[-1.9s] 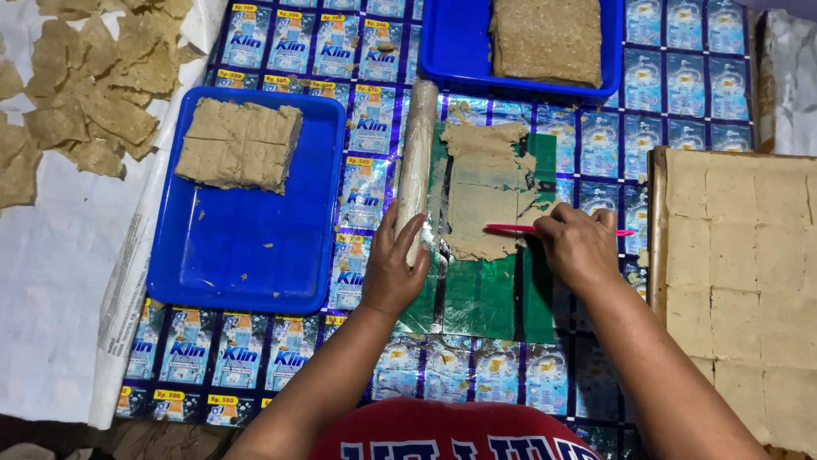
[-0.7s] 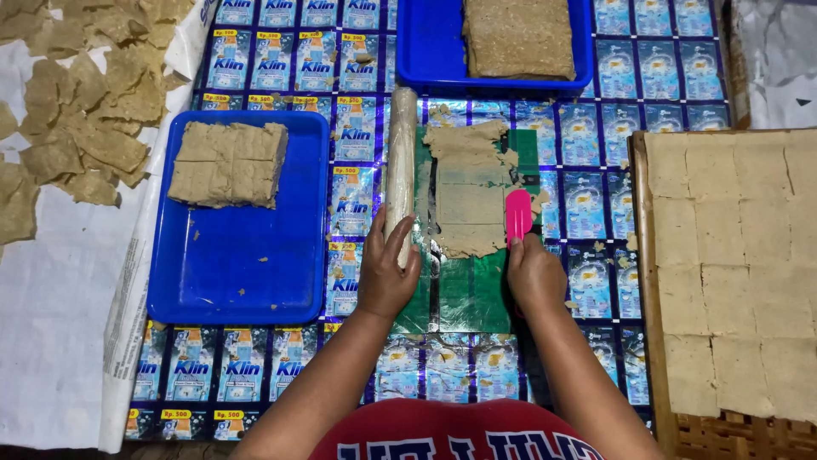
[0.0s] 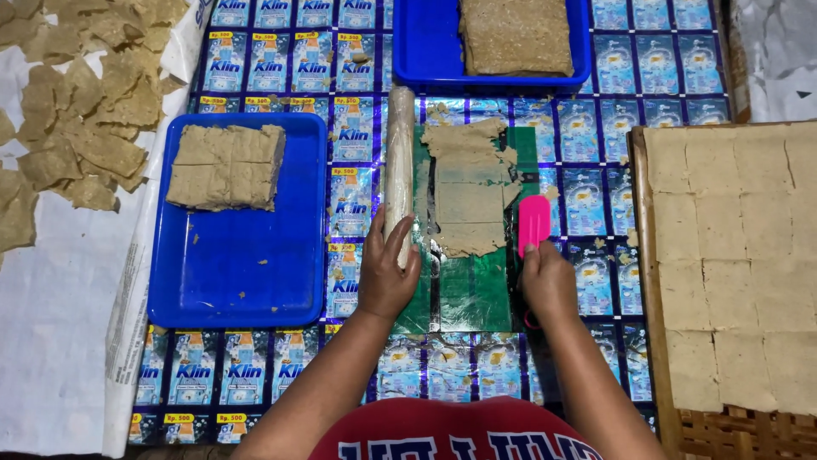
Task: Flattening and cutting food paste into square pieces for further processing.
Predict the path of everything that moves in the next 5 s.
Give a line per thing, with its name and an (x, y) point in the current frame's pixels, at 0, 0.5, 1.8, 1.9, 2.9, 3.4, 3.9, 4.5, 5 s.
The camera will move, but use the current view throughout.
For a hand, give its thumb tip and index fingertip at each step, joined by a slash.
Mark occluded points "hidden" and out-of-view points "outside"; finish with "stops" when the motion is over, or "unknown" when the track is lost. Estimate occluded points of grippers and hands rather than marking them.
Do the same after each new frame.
pink plastic spatula: (532, 249) (492, 268) (511, 230) (509, 229) (529, 240) (516, 216) stops
plastic-wrapped rolling pin: (398, 176) (401, 181) (385, 190) stops
thin rectangular piece of paste: (468, 203) (468, 203) (486, 203) (485, 203) (462, 213) (545, 278) outside outside outside
left hand: (414, 249)/(411, 216) (420, 249)/(413, 214) (458, 193)/(468, 189) (457, 191)/(468, 190) (416, 167)/(453, 192) (479, 226)/(505, 244) (548, 278)/(548, 245) stops
right hand: (530, 245)/(534, 258) (492, 284)/(500, 270) (505, 231)/(508, 243) (504, 232)/(508, 243) (524, 237)/(516, 232) (607, 255)/(564, 259) outside outside outside

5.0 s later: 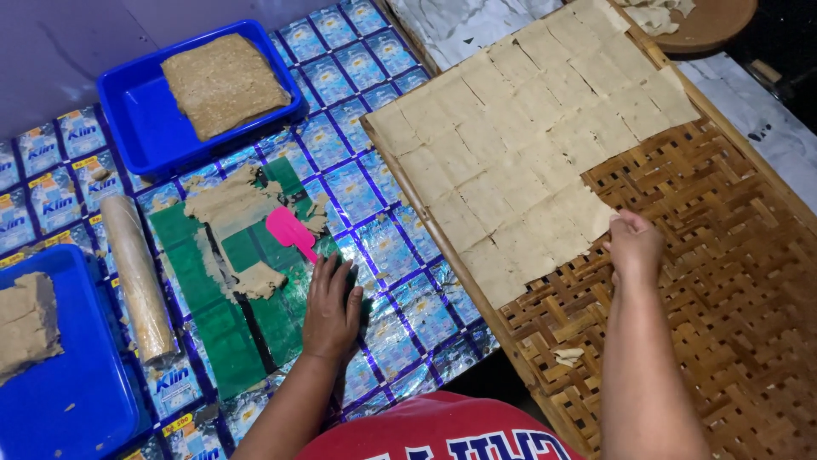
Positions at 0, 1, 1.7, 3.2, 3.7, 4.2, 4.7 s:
pink plastic spatula: (305, 248) (319, 265) (282, 222) (249, 218) (253, 213) (319, 215) (261, 216)
ragged sheet of beige paste: (231, 207) (231, 207) (213, 209) (176, 203) (182, 199) (177, 201) (163, 201)
left hand: (359, 287)/(348, 262) (296, 350)/(261, 321) (279, 322)/(237, 296) (283, 249)/(267, 214) (288, 227)/(267, 197) (234, 256)/(208, 234) (235, 243)/(232, 224)
right hand: (612, 220)/(616, 213) (346, 270)/(345, 259) (314, 222)/(312, 218) (298, 246)/(298, 217) (297, 244)/(302, 209) (358, 232)/(363, 218) (310, 242)/(313, 217)

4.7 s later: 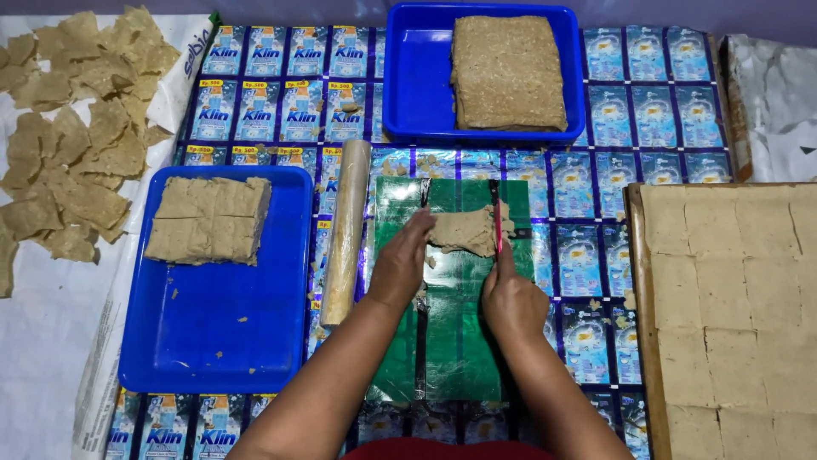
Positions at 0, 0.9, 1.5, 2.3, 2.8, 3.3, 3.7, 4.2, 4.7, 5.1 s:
pink plastic spatula: (499, 248) (577, 273) (570, 270) stops
plastic-wrapped rolling pin: (345, 231) (359, 237) (457, 226) (449, 243) (449, 230) (454, 258) (458, 226) (454, 265) (450, 232) (449, 253)
ragged sheet of beige paste: (465, 230) (443, 251) stops
left hand: (424, 239)/(431, 219) (358, 280)/(331, 235) (438, 214)/(431, 188) (412, 219)/(398, 177) (410, 186)/(395, 143) (412, 247)/(404, 217) (415, 191)/(402, 149) (406, 261)/(394, 227) (399, 200)/(387, 157) (410, 243)/(399, 207)
right hand: (494, 267)/(507, 241) (566, 279)/(584, 259) (489, 194)/(499, 206) (484, 225)/(510, 185) (479, 193)/(505, 151) (484, 262)/(513, 219) (492, 194)/(513, 157) (487, 268)/(512, 230) (483, 200)/(494, 160) (482, 243)/(506, 207)

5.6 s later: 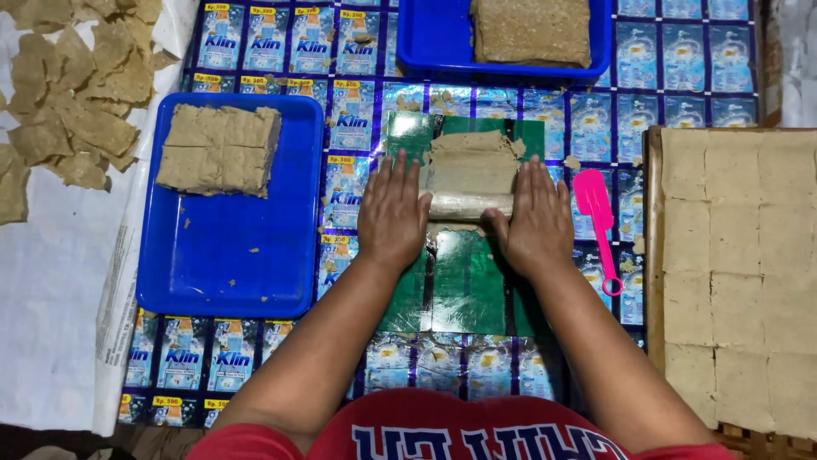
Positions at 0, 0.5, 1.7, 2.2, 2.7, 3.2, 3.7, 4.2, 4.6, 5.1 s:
plastic-wrapped rolling pin: (467, 206) (471, 211) (467, 243) (467, 165) (466, 239) (460, 186) (461, 191) (464, 205) (468, 189) (470, 213)
left hand: (427, 196)/(413, 161) (433, 209)/(415, 170) (432, 275)/(411, 228) (431, 117)/(407, 69) (425, 263)/(412, 216) (430, 160)/(407, 115) (435, 196)/(410, 147) (443, 224)/(414, 174) (443, 179)/(418, 133) (440, 232)/(425, 184)
right hand: (490, 210)/(530, 166) (486, 226)/(531, 180) (478, 287)/(529, 230) (493, 127)/(518, 82) (479, 279)/(529, 224) (485, 164)/(525, 116) (477, 197)/(523, 148) (478, 225)/(526, 172) (490, 182)/(532, 134) (486, 241)/(534, 188)

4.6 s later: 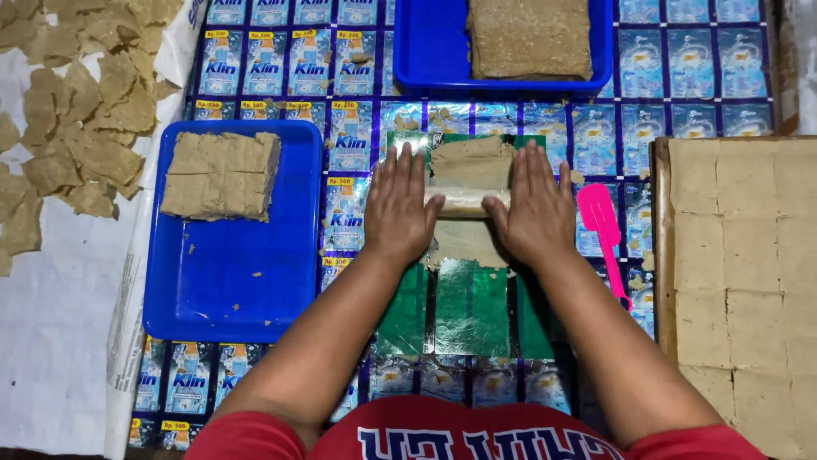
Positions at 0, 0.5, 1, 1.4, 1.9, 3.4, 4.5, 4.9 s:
pink plastic spatula: (605, 245) (605, 245) (601, 258) (601, 273) (522, 306) (514, 258) (441, 295) (436, 266)
plastic-wrapped rolling pin: (466, 203) (469, 227) (424, 198) (382, 202) (384, 197) (384, 190) stops
left hand: (441, 194)/(416, 151) (440, 246)/(424, 199) (414, 260)/(383, 233) (406, 273)/(376, 233) (410, 272)/(383, 233) (412, 267)/(386, 228) stops
right hand: (487, 196)/(525, 149) (485, 254)/(530, 202) (591, 255)/(608, 237) (594, 256)/(613, 251) (522, 280)/(538, 279) (522, 238)/(540, 238) (461, 274)/(475, 270) (454, 247)/(472, 245)

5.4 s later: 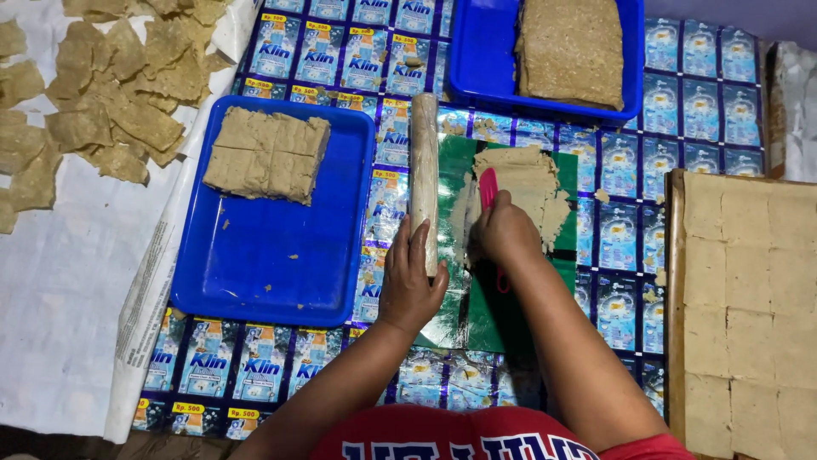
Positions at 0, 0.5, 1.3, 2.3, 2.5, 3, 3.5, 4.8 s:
pink plastic spatula: (492, 215) (631, 221) (593, 209) (559, 214) (583, 242) (579, 247) (528, 240) (546, 260)
right hand: (487, 209)/(500, 206) (621, 220)/(632, 215) (568, 210)/(578, 208) (532, 222)/(546, 218) (570, 243)/(570, 241) (568, 250)/(566, 248) (503, 247)/(520, 248) (547, 247)/(553, 262)

